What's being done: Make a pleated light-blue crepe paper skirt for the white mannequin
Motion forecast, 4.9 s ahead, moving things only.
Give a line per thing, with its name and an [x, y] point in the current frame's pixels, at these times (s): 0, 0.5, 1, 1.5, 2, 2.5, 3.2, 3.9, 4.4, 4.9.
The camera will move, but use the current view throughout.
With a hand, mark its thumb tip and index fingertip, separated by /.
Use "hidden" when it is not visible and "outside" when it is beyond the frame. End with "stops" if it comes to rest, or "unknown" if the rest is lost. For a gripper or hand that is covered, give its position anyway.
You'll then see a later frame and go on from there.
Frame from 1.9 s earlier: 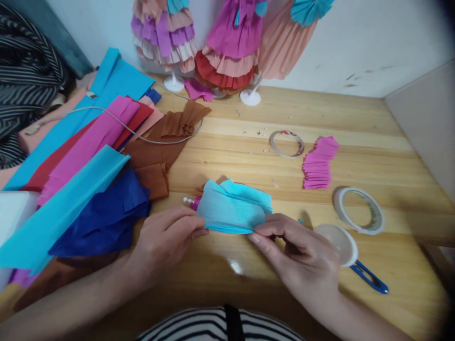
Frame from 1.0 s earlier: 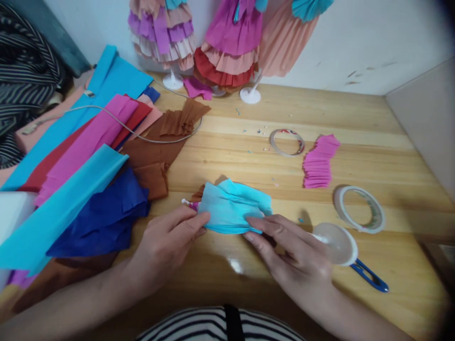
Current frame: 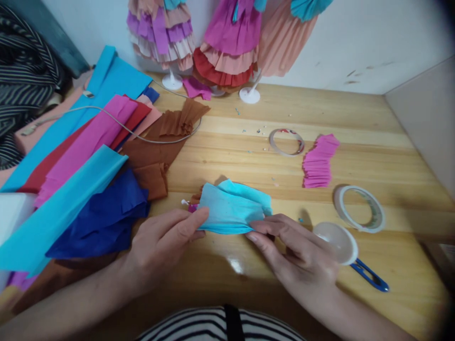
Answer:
left hand: [199, 225]/[206, 216] [191, 225]/[204, 228] [202, 229]/[193, 237] [201, 227]/[194, 238] [201, 227]/[214, 220] [200, 224]/[202, 231] [201, 228]/[199, 240] [201, 221]/[207, 222] [203, 230]/[203, 236] [200, 225]/[211, 220]
right hand: [254, 231]/[251, 231] [255, 232]/[254, 237] [253, 234]/[262, 245] [250, 234]/[261, 252] [255, 232]/[247, 226] [255, 232]/[258, 239] [255, 235]/[259, 243] [254, 230]/[254, 235] [252, 234]/[258, 245] [255, 232]/[249, 224]

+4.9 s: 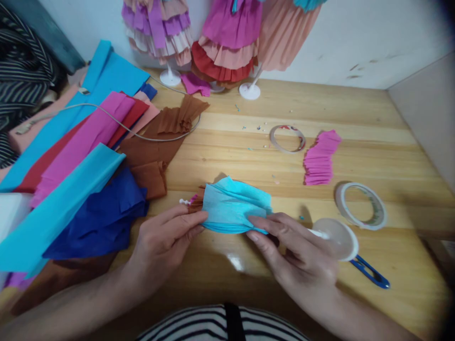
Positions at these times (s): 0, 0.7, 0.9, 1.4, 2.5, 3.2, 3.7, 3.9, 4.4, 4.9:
light-blue pleated crepe paper: [235, 207] [235, 209] [234, 209] [236, 207] [230, 214] [233, 198] [277, 179] [269, 184] [334, 193] [363, 153]
white mannequin with brown and pink paper bodice: [245, 216] [245, 216] [245, 216] [245, 216] hidden [238, 228] [258, 209] [250, 219] [265, 231] [242, 197]
left hand: [199, 224]/[210, 220] [199, 225]/[203, 232] [200, 227]/[204, 232] [195, 224]/[214, 217] [197, 221]/[203, 225] [193, 228]/[202, 213] [216, 260]/[231, 260] [248, 253]/[243, 236] [276, 222]/[268, 204] [266, 169]/[262, 184]
right hand: [255, 230]/[249, 223] [252, 232]/[260, 240] [253, 233]/[261, 246] [251, 232]/[250, 230] [233, 246]/[233, 221] [247, 214]/[250, 218] [295, 184]/[296, 188] [285, 188]/[283, 196] [350, 203]/[319, 201] [430, 149]/[388, 158]

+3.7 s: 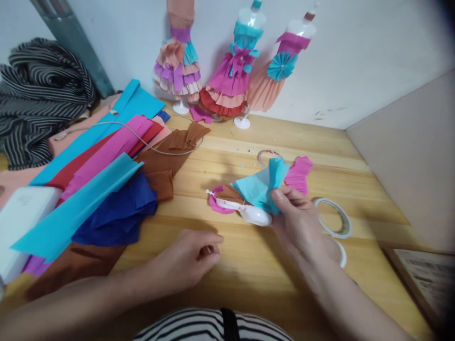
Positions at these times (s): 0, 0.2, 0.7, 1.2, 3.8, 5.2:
light-blue pleated crepe paper: [262, 187] [256, 191] [292, 192] [306, 168] [304, 206] [302, 238]
white mannequin with brown and pink paper bodice: [249, 213] [243, 221] [253, 225] [236, 197] [234, 192] [229, 192]
left hand: [214, 253]/[226, 254] [240, 243]/[237, 235] [258, 211]/[254, 202] [251, 175]/[249, 186] [243, 177]/[247, 181] [235, 173]/[234, 179]
right hand: [273, 190]/[276, 194] [267, 193]/[266, 200] [301, 197]/[285, 197] [334, 166]/[318, 171] [339, 180]/[334, 180] [298, 207]/[288, 211]

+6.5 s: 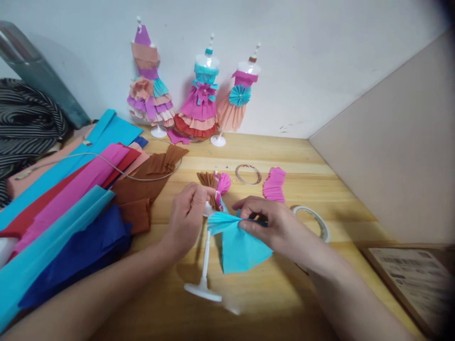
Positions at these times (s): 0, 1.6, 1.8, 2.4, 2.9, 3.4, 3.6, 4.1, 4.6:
light-blue pleated crepe paper: [238, 242] [238, 253] [239, 255] [240, 255] [241, 253] [243, 253] [245, 252] [260, 267] [265, 270]
blue thread snips: hidden hidden [301, 237] [247, 203] [242, 199] [242, 201] [238, 200] [258, 201] [270, 231]
left hand: [203, 186]/[216, 197] [219, 237]/[223, 244] [222, 243]/[224, 246] [225, 245]/[226, 247] [224, 247]/[226, 248] [226, 249]/[228, 246] [226, 250]/[229, 245] [234, 274]/[234, 274] [251, 276]/[250, 268]

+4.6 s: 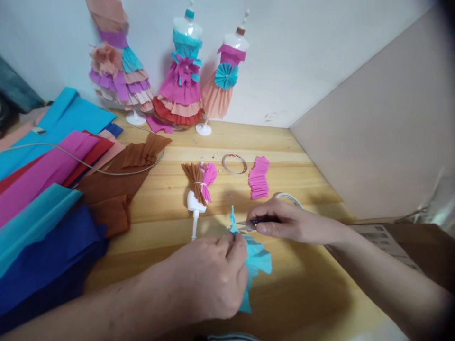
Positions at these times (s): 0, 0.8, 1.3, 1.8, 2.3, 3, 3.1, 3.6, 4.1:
light-blue pleated crepe paper: [252, 261] [255, 261] [253, 262] [256, 266] [257, 266] [254, 263] [248, 263] [237, 279] [271, 239]
blue thread snips: [257, 222] [245, 230] [248, 222] [247, 220] [247, 218] [247, 202] [247, 203] stops
left hand: [239, 271]/[237, 260] [239, 269]/[236, 260] [239, 271]/[237, 263] [242, 276]/[244, 261] [241, 275]/[242, 263] [232, 285]/[228, 285] [217, 277]/[214, 274] [209, 280]/[207, 279] [209, 282]/[210, 281]
right hand: [255, 229]/[262, 238] [247, 228]/[257, 241] [250, 217]/[248, 230] unknown

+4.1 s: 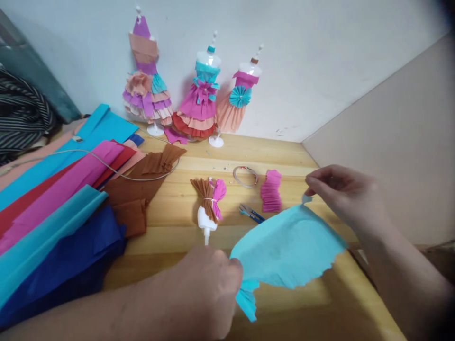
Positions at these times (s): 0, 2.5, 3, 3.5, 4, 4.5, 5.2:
light-blue pleated crepe paper: [284, 254] hidden [241, 271] [251, 273] stops
white mannequin with brown and pink paper bodice: [206, 221] [205, 202] [203, 183] [225, 192] [231, 196] [229, 198] [228, 200]
left hand: [219, 291]/[220, 290] [210, 208]/[203, 204] [205, 196]/[206, 171] [223, 204]/[223, 174] [227, 204]/[225, 183] [227, 209]/[226, 184] [240, 218]/[229, 194]

